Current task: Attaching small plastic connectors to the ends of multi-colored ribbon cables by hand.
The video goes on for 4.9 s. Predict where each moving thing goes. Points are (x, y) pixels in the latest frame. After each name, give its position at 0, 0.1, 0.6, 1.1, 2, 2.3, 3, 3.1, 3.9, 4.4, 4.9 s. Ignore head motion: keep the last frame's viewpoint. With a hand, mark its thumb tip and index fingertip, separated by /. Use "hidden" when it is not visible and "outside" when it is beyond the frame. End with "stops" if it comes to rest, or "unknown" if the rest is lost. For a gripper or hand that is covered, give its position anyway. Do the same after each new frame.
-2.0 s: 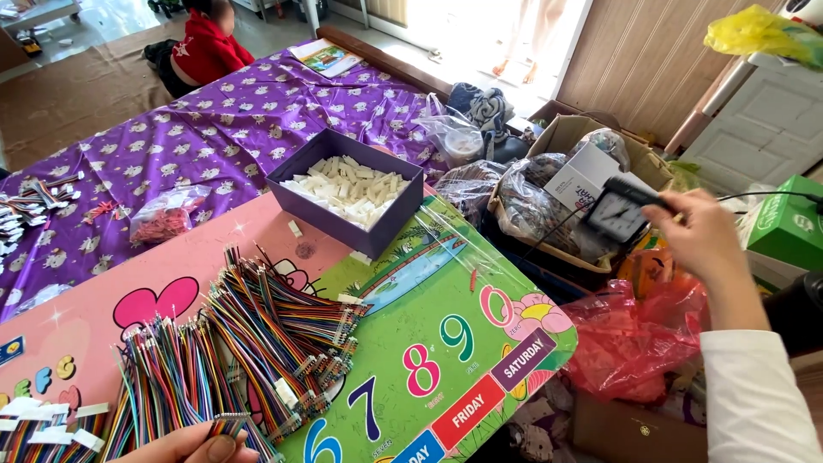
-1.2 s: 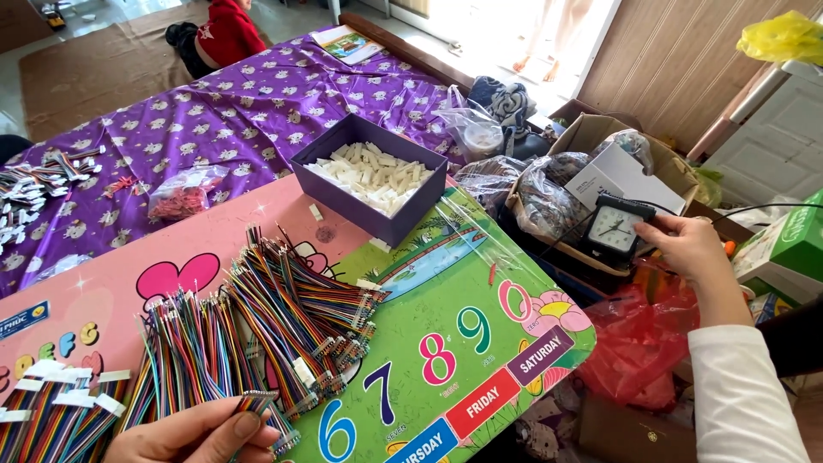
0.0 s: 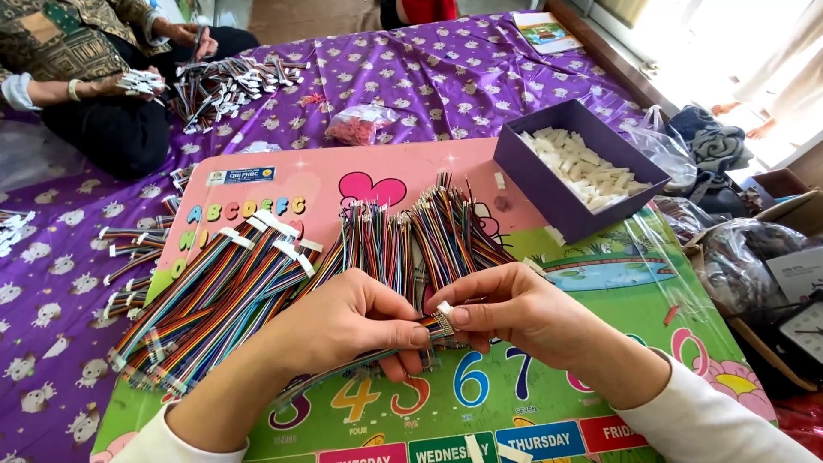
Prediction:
multi-colored ribbon cable: (373, 356) (370, 356) (365, 360) (363, 366) (365, 370) (411, 337) (407, 326) (408, 328) (411, 327) (407, 324) (400, 317)
small white plastic connector: (445, 311) (443, 313) (439, 318) (434, 323) (429, 331) (429, 327) (428, 317) (427, 321) (428, 322) (430, 315) (432, 304)
left hand: (420, 341)/(422, 354) (420, 341)/(421, 355) (413, 344)/(415, 358) (409, 352)/(408, 369) (406, 355)/(405, 371) (407, 349)/(408, 368) (403, 341)/(392, 368) (404, 342)/(396, 368) (405, 339)/(397, 365) (413, 344)/(409, 359) (407, 327)/(397, 333)
right hand: (457, 317)/(437, 308) (456, 319)/(435, 311) (454, 329)/(431, 311) (448, 333)/(424, 318) (441, 339)/(422, 323) (440, 334)/(424, 319) (436, 328)/(423, 311) (436, 332)/(422, 317) (434, 335)/(425, 322) (437, 325)/(425, 312) (439, 314)/(429, 301)

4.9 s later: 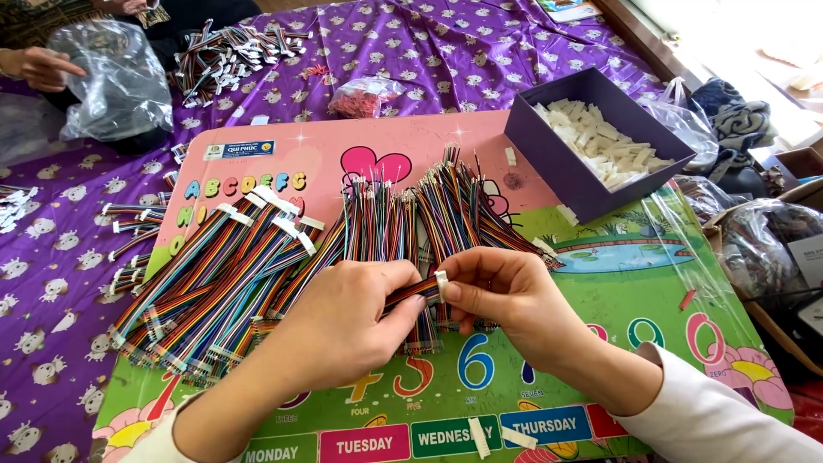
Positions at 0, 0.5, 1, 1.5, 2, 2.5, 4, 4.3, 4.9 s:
multi-colored ribbon cable: (406, 295) (406, 292) (421, 288) (409, 294) (417, 294) (413, 293) (325, 244) (331, 219) (301, 210)
handful of white plastic connectors: hidden hidden hidden hidden hidden hidden (617, 76) (620, 85) (625, 102)
left hand: (413, 305)/(403, 311) (420, 304)/(413, 313) (427, 301)/(419, 307) (395, 285)/(395, 297) (399, 285)/(394, 288) (395, 281)/(390, 289) (345, 255)/(353, 253) (324, 240)/(331, 227) (291, 221)/(290, 205)
right hand: (448, 293)/(438, 279) (452, 290)/(441, 277) (462, 286)/(449, 270) (445, 283)/(433, 272) (450, 286)/(437, 276) (443, 285)/(430, 278) (603, 73)/(603, 81) (564, 124)/(557, 122) (600, 53)/(603, 88)

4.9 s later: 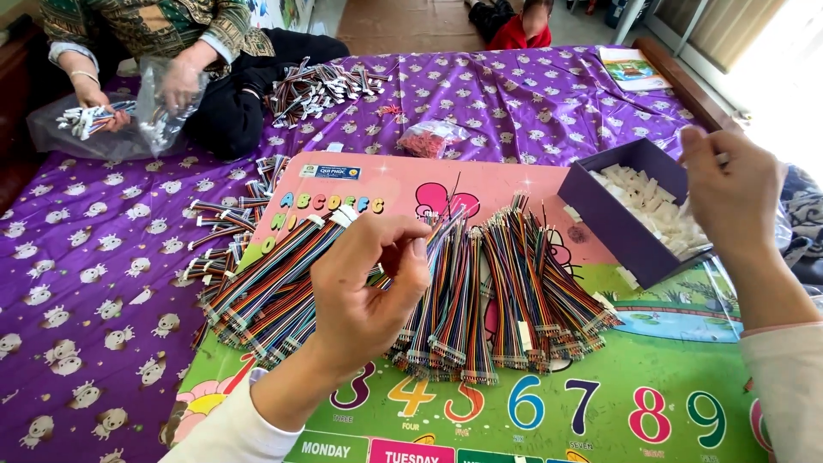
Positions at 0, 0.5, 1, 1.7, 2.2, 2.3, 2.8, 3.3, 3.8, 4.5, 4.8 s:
multi-colored ribbon cable: (431, 239) (420, 241) (489, 302) (490, 259) (482, 256) (495, 257) (482, 260) (488, 263) (433, 302) (466, 386) (451, 386)
small white plastic connector: hidden hidden hidden (492, 332) (481, 338) (484, 349) (475, 363) (467, 378) (458, 392) (434, 455) (413, 447)
handful of white plastic connectors: (710, 177) (713, 191) (535, 341) (554, 332) (538, 338) (545, 337) (541, 350) (540, 344) (505, 393) (578, 331) (568, 336)
left hand: (418, 246)/(425, 234) (404, 224)/(405, 203) (485, 309)/(504, 278) (464, 271)/(490, 271) (496, 307)/(517, 306) (493, 305)/(527, 296) (494, 311)/(479, 322) (502, 324)/(522, 315) (421, 238)/(447, 236) (511, 347)/(522, 354) (509, 346)/(518, 354)
right hand: (689, 131)/(688, 161) (734, 119)/(724, 117) (519, 295)/(500, 334) (516, 327)/(517, 349) (502, 340)/(501, 354) (508, 345)/(522, 364) (497, 342)/(510, 375) (498, 339)/(493, 360) (467, 402)/(486, 419) (531, 328)/(511, 318) (517, 333)/(509, 319)

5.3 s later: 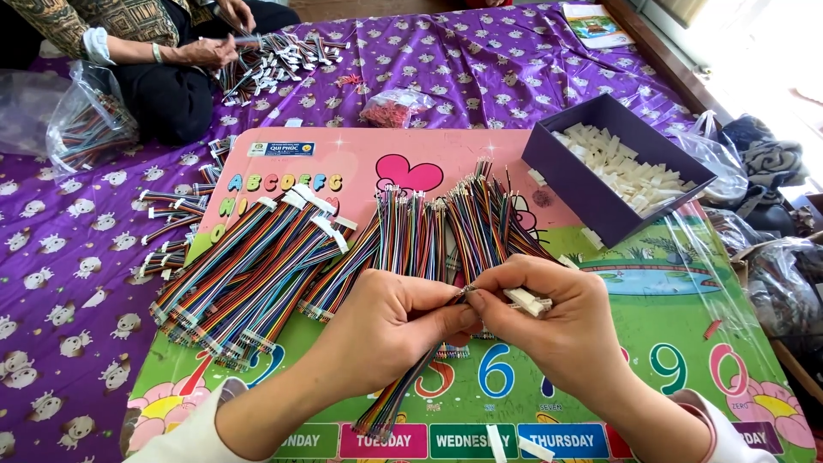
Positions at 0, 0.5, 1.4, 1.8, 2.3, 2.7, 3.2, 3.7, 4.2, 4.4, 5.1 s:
multi-colored ribbon cable: (409, 369) (420, 366) (425, 372) (421, 374) (425, 376) (422, 378) (383, 393) (390, 349) (388, 353) (388, 350) (365, 350)
small white plastic connector: (370, 433) (385, 438) (392, 446) (389, 449) (388, 448) (383, 453) hidden hidden hidden hidden hidden
handful of white plastic connectors: (529, 302) (532, 298) (532, 297) (534, 305) (529, 303) (532, 308) (535, 296) (509, 296) (510, 313) (506, 320) (512, 338)
small white plastic connector: hidden hidden hidden hidden hidden hidden hidden hidden (471, 283) (464, 292) (467, 314)
left hand: (466, 320)/(479, 327) (468, 322)/(480, 327) (470, 327)/(485, 324) (465, 328)/(482, 324) (470, 331)/(464, 344) (467, 331)/(482, 335) (475, 319)/(481, 327) (458, 308)/(466, 319) (456, 328)/(460, 340) (452, 325)/(458, 335) (430, 337)/(433, 349)
right hand: (481, 307)/(476, 299) (491, 293)/(477, 297) (491, 294)/(479, 303) (486, 297)/(473, 308) (487, 294)/(470, 297) (484, 300)/(463, 303) (491, 280)/(482, 290) (516, 271)/(470, 245) (488, 285)/(470, 270) (479, 295)/(461, 282) (480, 309)/(463, 309)

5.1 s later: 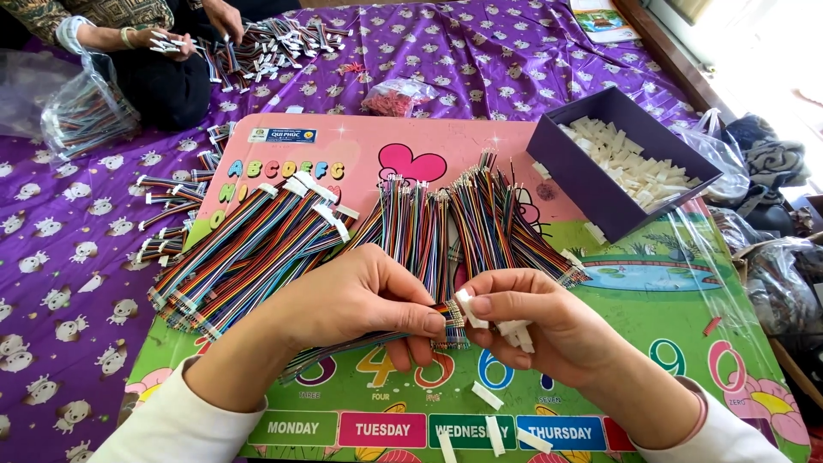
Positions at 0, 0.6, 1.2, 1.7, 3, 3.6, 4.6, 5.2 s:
multi-colored ribbon cable: (366, 341) (366, 344) (369, 343) (367, 345) (361, 348) (434, 313) (420, 313) (409, 313)
handful of white plastic connectors: (514, 332) (523, 336) (510, 302) (507, 303) (504, 310) (498, 312) (511, 297) (512, 292)
small white plastic connector: (469, 307) (460, 312) (456, 308) (457, 310) (451, 317) (450, 311) (459, 295) (461, 287)
left hand: (434, 329)/(436, 341) (434, 334)/(435, 346) (432, 332)/(432, 344) (434, 336)/(432, 349) (431, 340)/(429, 352) (432, 334)/(430, 347) (428, 310)/(423, 322) (432, 292)/(442, 293)
right hand: (483, 303)/(465, 302) (475, 316)/(455, 303) (469, 317)/(454, 302) (469, 316)/(455, 305) (463, 324)/(448, 309) (457, 323)/(447, 307) (470, 303)/(457, 288) (469, 298)/(459, 283)

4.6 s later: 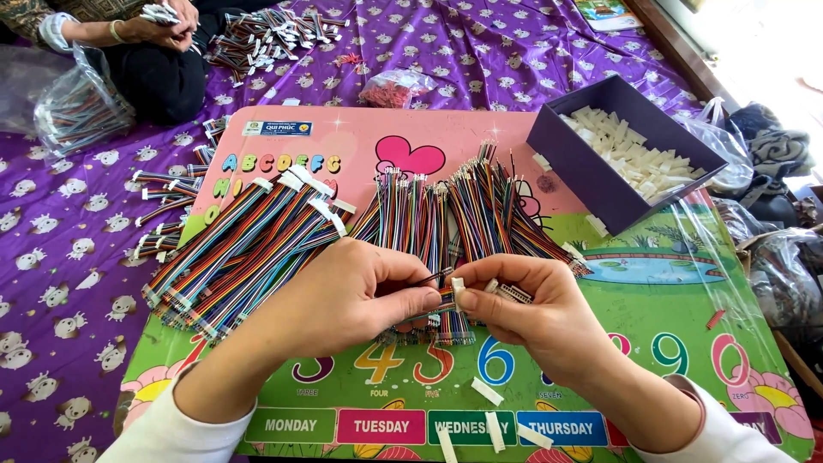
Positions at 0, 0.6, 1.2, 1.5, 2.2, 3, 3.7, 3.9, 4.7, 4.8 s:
multi-colored ribbon cable: (418, 309) (407, 309) (378, 324) (364, 356) (359, 373) (360, 358) (366, 341) (388, 329) (401, 318) (426, 299)
handful of white plastic connectors: (511, 292) (511, 286) (509, 289) (499, 298) (496, 301) (497, 299) (503, 294) stops
small white plastic connector: (458, 291) (460, 282) (458, 288) (448, 303) (447, 307) (446, 303) (452, 293) stops
left hand: (426, 306)/(421, 319) (430, 288)/(440, 288) (422, 291)/(427, 293) (406, 313)/(405, 318) (405, 321)/(400, 324) (410, 317)/(408, 321) (421, 297)/(410, 306) (425, 298)/(412, 310) (422, 302)/(416, 304) (417, 313)/(406, 310)
right hand: (469, 298)/(456, 283) (468, 293)/(458, 278) (468, 297)/(455, 280) (459, 315)/(448, 297) (458, 318)/(447, 301) (457, 313)/(447, 297) (462, 303)/(449, 282) stops

